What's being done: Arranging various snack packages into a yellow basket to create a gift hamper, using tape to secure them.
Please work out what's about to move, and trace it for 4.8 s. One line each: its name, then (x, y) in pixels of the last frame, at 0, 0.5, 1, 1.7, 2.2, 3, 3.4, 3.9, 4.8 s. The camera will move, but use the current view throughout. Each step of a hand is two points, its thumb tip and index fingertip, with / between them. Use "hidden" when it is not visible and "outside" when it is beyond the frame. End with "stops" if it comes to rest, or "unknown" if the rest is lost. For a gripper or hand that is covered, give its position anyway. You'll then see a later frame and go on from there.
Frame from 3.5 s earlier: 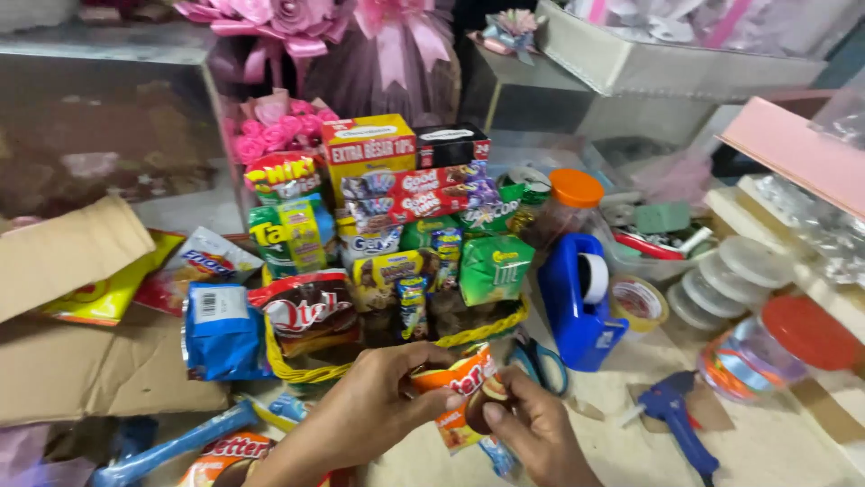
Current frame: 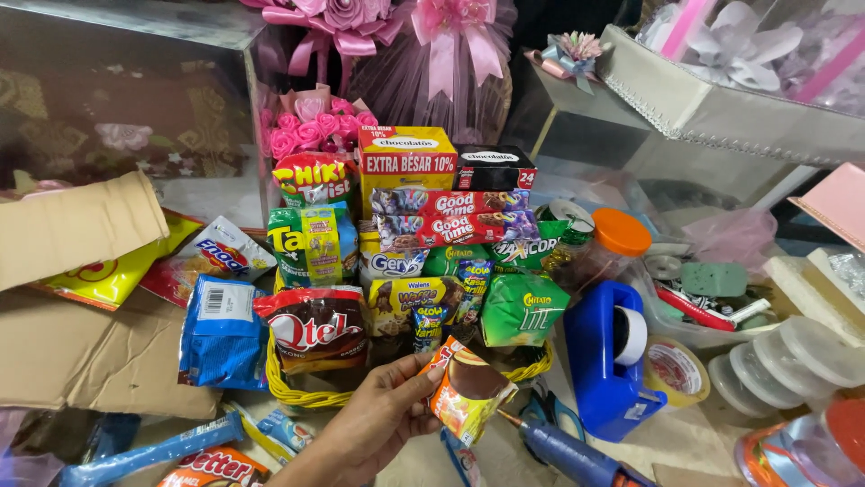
orange Better biscuit packet: (468, 390) (457, 375) (476, 340) (548, 355) (541, 355) (528, 357) stops
blue hot glue gun: hidden hidden hidden outside (720, 486) stops
left hand: (441, 368)/(456, 363) (426, 358)/(443, 356) (459, 341)/(464, 307) (522, 360)/(537, 342) (514, 363)/(530, 343) (514, 368)/(512, 351) (495, 371)/(520, 345) (495, 368)/(512, 350) (511, 354)/(504, 350)

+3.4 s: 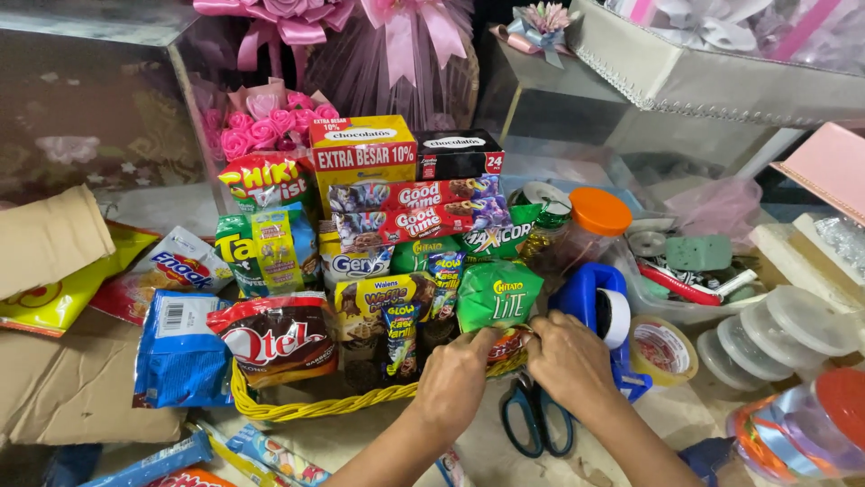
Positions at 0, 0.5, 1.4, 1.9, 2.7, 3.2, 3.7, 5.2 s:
orange Better biscuit packet: (189, 480) (189, 480) (189, 480) (189, 480) outside outside outside outside
left hand: (475, 359)/(499, 330) (475, 356)/(491, 336) (490, 340)/(482, 337) (491, 341)/(483, 335) outside/(168, 465) outside outside/(357, 469) outside/(311, 438)
right hand: (529, 336)/(538, 345) (527, 333)/(533, 334) (532, 332)/(545, 335) (538, 330)/(556, 330) outside outside (420, 481)/(408, 474) outside/(361, 473)

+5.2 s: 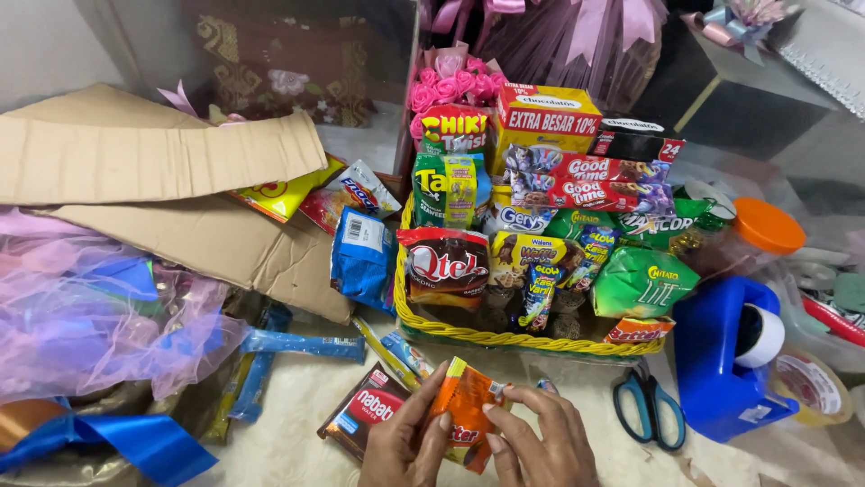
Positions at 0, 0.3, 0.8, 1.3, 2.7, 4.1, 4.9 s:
orange Better biscuit packet: (466, 413) (461, 404) (468, 446) (461, 447) (506, 458) (519, 467) (519, 476)
left hand: (448, 416)/(443, 362) (460, 423)/(453, 361) (463, 430)/(465, 373) (437, 421)/(451, 381) (477, 427)/(478, 424) (489, 473)/(492, 444) (485, 480)/(474, 472)
right hand: (496, 428)/(488, 402) (481, 419)/(473, 386) (477, 429)/(482, 440) (514, 409)/(494, 374) (510, 400)/(503, 407) (484, 420)/(483, 422) (482, 424)/(481, 428)

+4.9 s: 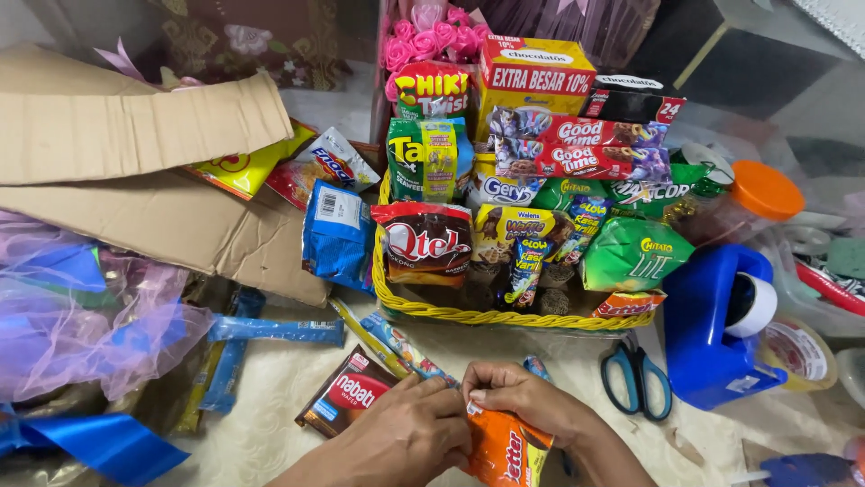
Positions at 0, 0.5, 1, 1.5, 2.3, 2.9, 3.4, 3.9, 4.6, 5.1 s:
orange Better biscuit packet: (507, 448) (496, 429) (480, 409) (491, 438) (493, 444) (495, 449) (496, 449) (496, 450) (491, 448) (494, 428)
left hand: (473, 453)/(462, 445) (471, 429)/(467, 421) (479, 440)/(469, 440) (496, 418)/(491, 406) (502, 456)/(492, 417) (502, 452)/(499, 423) (499, 466)/(495, 417) (488, 444)/(497, 415) (489, 458)/(509, 417) (486, 425)/(497, 372)
right hand: (470, 397)/(469, 400) (486, 360)/(466, 349) (518, 438)/(514, 426) (520, 444)/(518, 439) (508, 469)/(513, 454) (516, 468)/(520, 473) (512, 452)/(514, 445) (511, 457)/(515, 467) (519, 469)/(512, 431) (523, 440)/(511, 409)

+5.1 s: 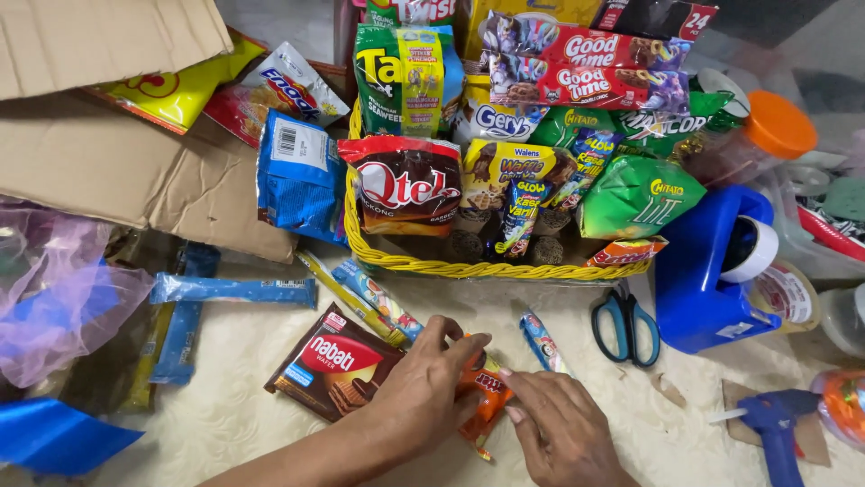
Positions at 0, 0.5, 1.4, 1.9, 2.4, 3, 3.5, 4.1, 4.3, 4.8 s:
orange Better biscuit packet: (484, 395) (486, 376) (487, 381) (486, 391) (489, 385) (489, 395) (488, 417) (533, 393) (529, 391) (512, 386)
left hand: (474, 391)/(485, 335) (476, 376)/(484, 336) (487, 386)/(484, 349) (486, 393)/(492, 333) (491, 380)/(489, 332) (499, 385)/(492, 334) (500, 424)/(514, 338) (523, 405)/(514, 387) (516, 390)/(495, 385) (505, 392)/(501, 375)
right hand: (514, 408)/(502, 376) (490, 422)/(488, 395) (485, 425)/(502, 425) (490, 428)/(503, 426) (499, 423)/(505, 428) (528, 428)/(531, 427) (541, 429)/(526, 409) (548, 398)/(545, 400) (535, 395)/(528, 396) (526, 399)/(518, 382)

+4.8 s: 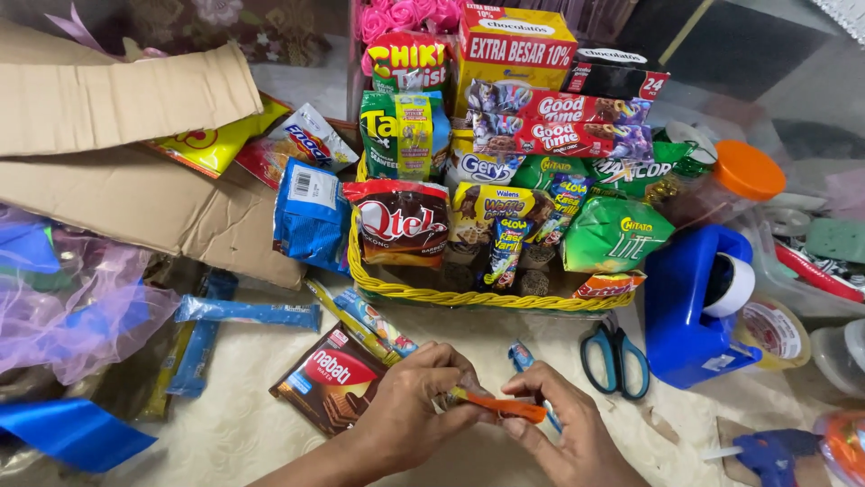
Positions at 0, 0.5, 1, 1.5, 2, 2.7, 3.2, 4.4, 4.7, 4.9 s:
orange Better biscuit packet: (497, 406) (489, 406) (466, 409) (463, 411) (460, 402) (467, 401) (463, 392) (492, 391) (472, 382) (467, 381)
left hand: (491, 412)/(487, 396) (486, 412)/(490, 407) (454, 447)/(453, 438) (450, 452)/(455, 444) (457, 435)/(459, 426) (443, 428)/(434, 410) (446, 417)/(434, 382) (461, 390)/(446, 338) (472, 406)/(462, 362) (463, 393)/(461, 370)
right hand: (508, 417)/(504, 403) (509, 406)/(506, 418) (483, 447)/(480, 444) (496, 439)/(485, 442) (492, 434)/(492, 436) (487, 430)/(494, 419) (479, 411)/(466, 346) (500, 421)/(505, 404) (481, 407)/(476, 380) (470, 408)/(470, 383)

